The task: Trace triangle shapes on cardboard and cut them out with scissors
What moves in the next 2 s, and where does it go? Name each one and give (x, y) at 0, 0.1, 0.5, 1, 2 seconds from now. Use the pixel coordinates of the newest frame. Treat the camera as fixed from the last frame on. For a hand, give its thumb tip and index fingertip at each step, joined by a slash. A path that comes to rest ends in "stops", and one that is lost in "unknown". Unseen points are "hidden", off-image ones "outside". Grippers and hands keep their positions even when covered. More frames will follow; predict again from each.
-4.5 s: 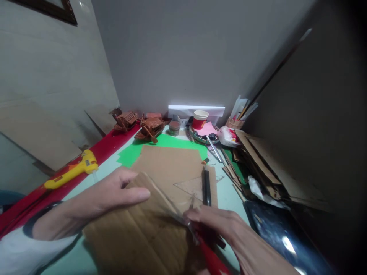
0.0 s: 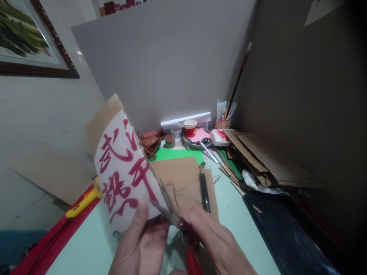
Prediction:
left hand: (134, 184)/(164, 179) (135, 183)/(166, 178) (141, 179)/(173, 175) (156, 193)/(170, 180) (152, 194)/(148, 181)
right hand: (174, 270)/(172, 236) (167, 269)/(173, 237) (170, 250)/(178, 243) (168, 251)/(175, 237) (178, 240)/(179, 245)

